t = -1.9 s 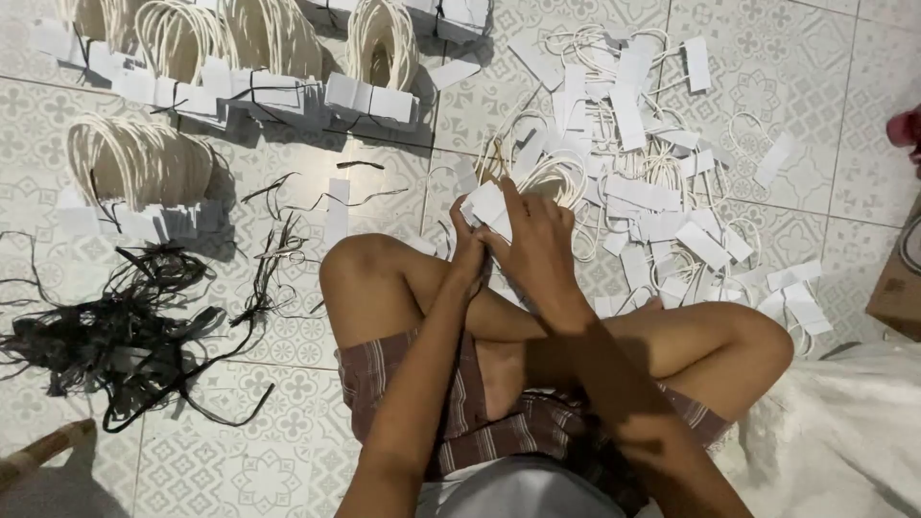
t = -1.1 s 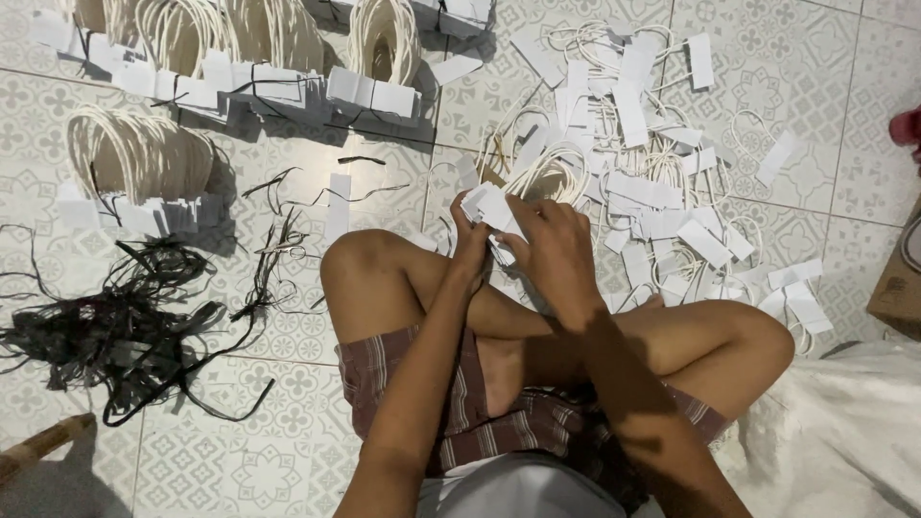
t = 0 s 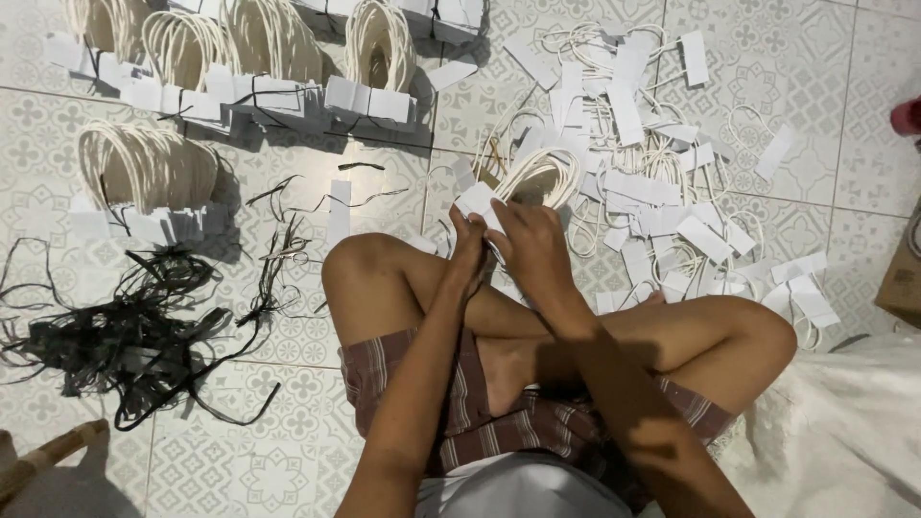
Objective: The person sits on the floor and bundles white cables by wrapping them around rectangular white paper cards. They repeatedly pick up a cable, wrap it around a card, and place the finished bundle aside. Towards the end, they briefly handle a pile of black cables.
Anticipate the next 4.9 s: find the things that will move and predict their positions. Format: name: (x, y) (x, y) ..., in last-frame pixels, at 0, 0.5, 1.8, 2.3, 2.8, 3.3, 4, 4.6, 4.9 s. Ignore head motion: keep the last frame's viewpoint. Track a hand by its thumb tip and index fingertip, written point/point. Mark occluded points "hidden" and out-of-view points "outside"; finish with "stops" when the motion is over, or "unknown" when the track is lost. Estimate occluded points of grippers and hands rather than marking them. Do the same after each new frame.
thick stack of white cord handles with paper tabs: (520, 189) (517, 196) (535, 240) (561, 242) (565, 245) (558, 247) (519, 249) (509, 232) (515, 237)
left hand: (469, 210)/(459, 202) (485, 205)/(465, 199) (533, 279)/(464, 226) (551, 286)/(487, 236) (542, 276)/(493, 236) (540, 279)/(483, 238) (518, 257)/(507, 243) (475, 259)/(498, 245) (489, 244)/(500, 246)
right hand: (487, 233)/(490, 203) (490, 250)/(487, 207) (555, 282)/(669, 236) (514, 290)/(530, 240) (505, 286)/(528, 238) (497, 292)/(522, 243) (526, 297)/(613, 239) (501, 295)/(563, 239) (507, 289)/(556, 238)

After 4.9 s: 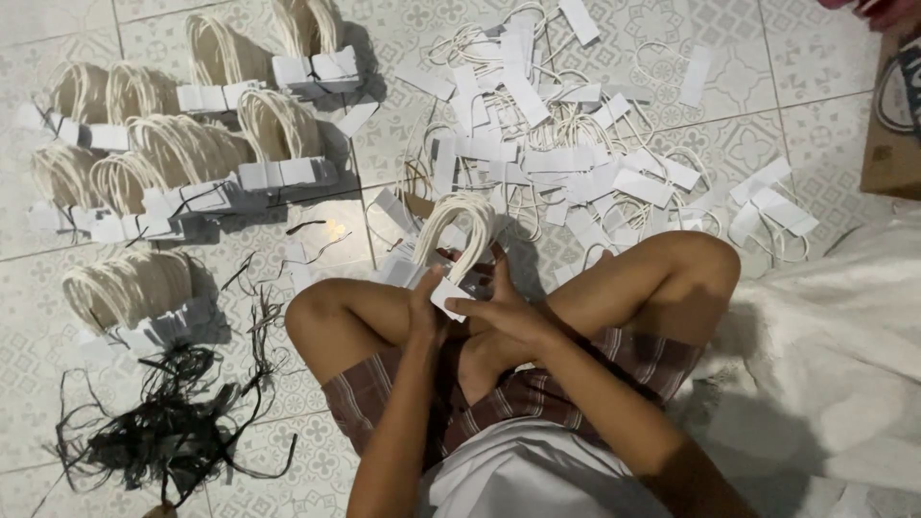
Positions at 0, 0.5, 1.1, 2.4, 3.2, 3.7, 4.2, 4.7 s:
small bunch of white cord handles with paper tabs: hidden (575, 188) (577, 172) (592, 189) (562, 221) (560, 222) (570, 227) (572, 212)
right hand: (439, 304)/(489, 239) (585, 177)/(590, 163) (585, 166)/(593, 134) (609, 170)/(625, 124) (602, 172)/(610, 134) (569, 191)/(558, 181) (595, 192)/(589, 186) (588, 174)/(582, 171)

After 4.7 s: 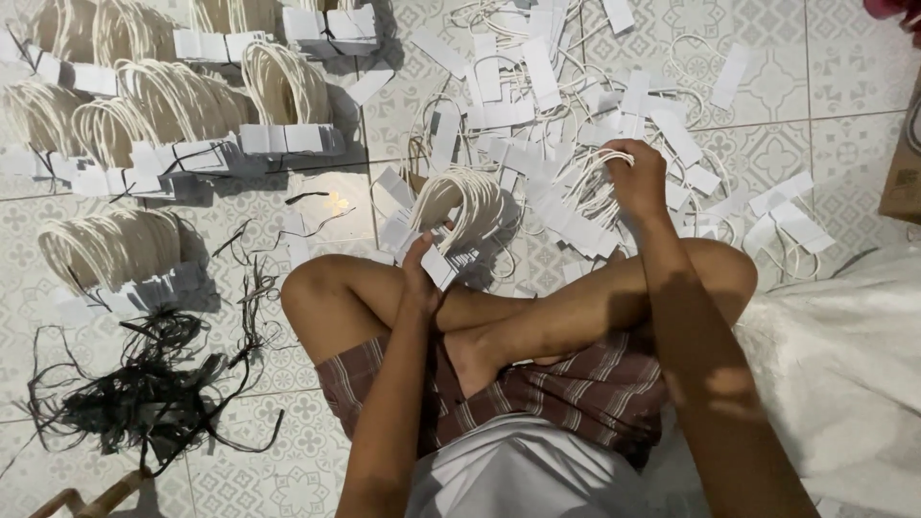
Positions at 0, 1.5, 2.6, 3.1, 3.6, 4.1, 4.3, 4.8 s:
thick stack of white cord handles with paper tabs: (449, 219) (446, 220) (451, 228) (452, 237) (460, 238) (469, 220) (462, 217) (453, 210)
small bunch of white cord handles with paper tabs: (583, 199) (557, 207) (564, 222) (564, 220) (558, 209) (451, 237) (452, 233) (442, 228)
left hand: (425, 231)/(445, 223) (420, 232)/(441, 224) (430, 238)/(445, 234) (440, 240)/(450, 235) (451, 241)/(422, 235) (454, 261)/(415, 236) (454, 262)/(406, 235) (430, 254)/(407, 254)
right hand: (605, 160)/(598, 156) (551, 206)/(557, 183) (542, 237)/(559, 198) (543, 242)/(551, 204) (543, 227)/(568, 189) (444, 270)/(436, 230) (442, 270)/(432, 235) (437, 271)/(420, 235)

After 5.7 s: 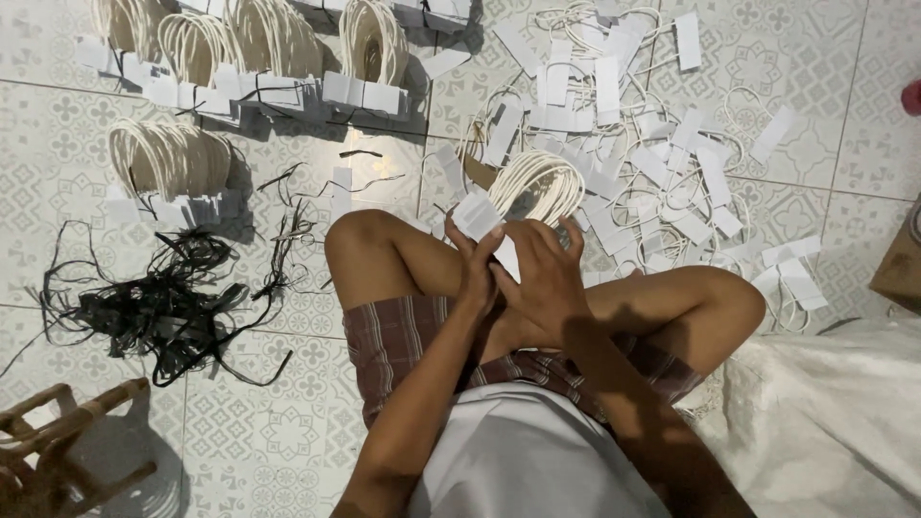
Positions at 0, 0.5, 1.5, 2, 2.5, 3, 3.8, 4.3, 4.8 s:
thick stack of white cord handles with paper tabs: (520, 200) (550, 222) (538, 222) (516, 214) (514, 223) (506, 243) (528, 217) (548, 228) (554, 230)
left hand: (501, 229)/(456, 209) (530, 257)/(486, 214) (518, 250)/(478, 223) (470, 228)/(490, 216) (458, 246)/(484, 226) (465, 244)/(485, 219) (523, 262)/(448, 203) (506, 252)/(482, 218) (503, 281)/(487, 223)
right hand: (494, 264)/(501, 223) (520, 270)/(508, 207) (505, 270)/(499, 211) (494, 291)/(520, 255) (488, 304)/(504, 279) (512, 305)/(524, 272) (511, 296)/(574, 242) (499, 268)/(521, 229) (487, 280)/(514, 223)

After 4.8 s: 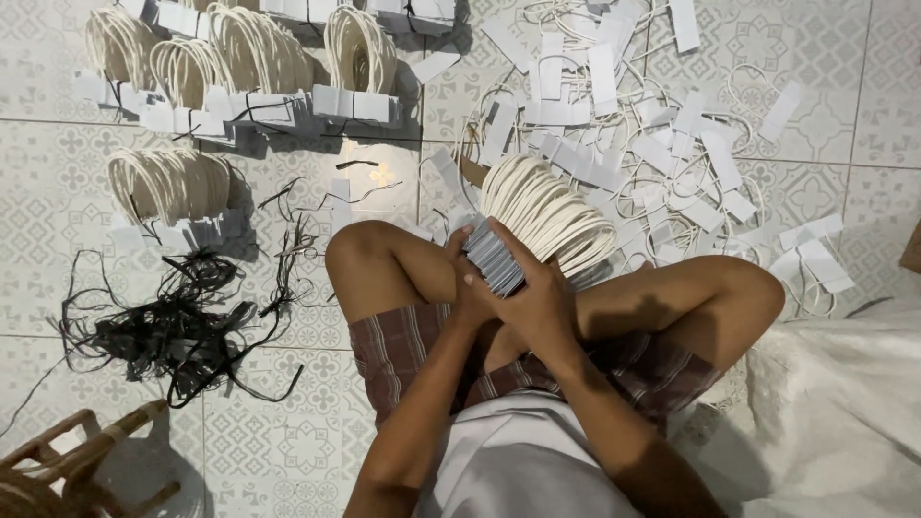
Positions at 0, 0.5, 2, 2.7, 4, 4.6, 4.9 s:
thick stack of white cord handles with paper tabs: (535, 226) (545, 231) (508, 246) (419, 214) (517, 222) (537, 255) (541, 258)
left hand: (487, 282)/(469, 225) (482, 269)/(491, 219) (474, 246)/(493, 247) (442, 214)/(459, 207) (504, 265)/(462, 218) (535, 295)/(495, 237) (544, 301)/(506, 238)
right hand: (474, 282)/(496, 222) (471, 291)/(503, 226) (580, 241)/(534, 221) (605, 205)/(583, 201) (554, 264)/(587, 201) (559, 227)/(539, 219) (554, 226)/(537, 214)

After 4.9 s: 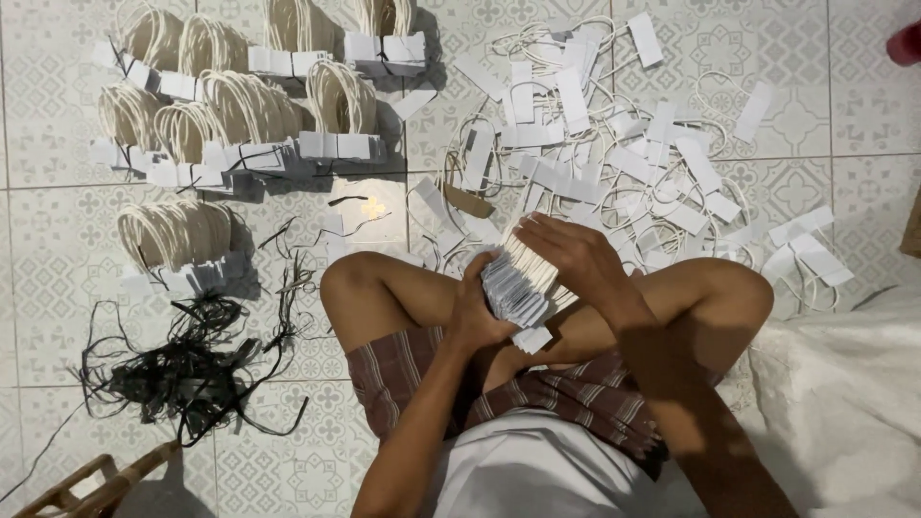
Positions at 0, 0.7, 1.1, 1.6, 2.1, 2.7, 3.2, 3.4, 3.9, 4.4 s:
thick stack of white cord handles with paper tabs: (527, 273) (454, 239) (458, 236) (448, 227) (440, 225) (449, 230) (450, 229) (453, 230) (486, 233) (484, 226)
single white cord handle with paper tab: hidden hidden hidden hidden (532, 243) (541, 229) (571, 173) (573, 185) (487, 232) (478, 244)
left hand: (534, 316)/(491, 257) (446, 260)/(441, 242) (439, 263)/(451, 253) (401, 246)/(424, 230) (405, 250)/(422, 239) (413, 250)/(431, 237) (416, 250)/(434, 236) (421, 248)/(440, 234) (468, 236)/(423, 236) (474, 240)/(436, 225)
right hand: (537, 242)/(519, 232) (572, 240)/(576, 223) (566, 245)/(567, 233) (566, 247)/(567, 236) (548, 267)/(550, 251) (540, 253)/(536, 250) (612, 207)/(607, 200) (626, 201)/(620, 192) (528, 196)/(519, 188) (460, 274)/(454, 250)

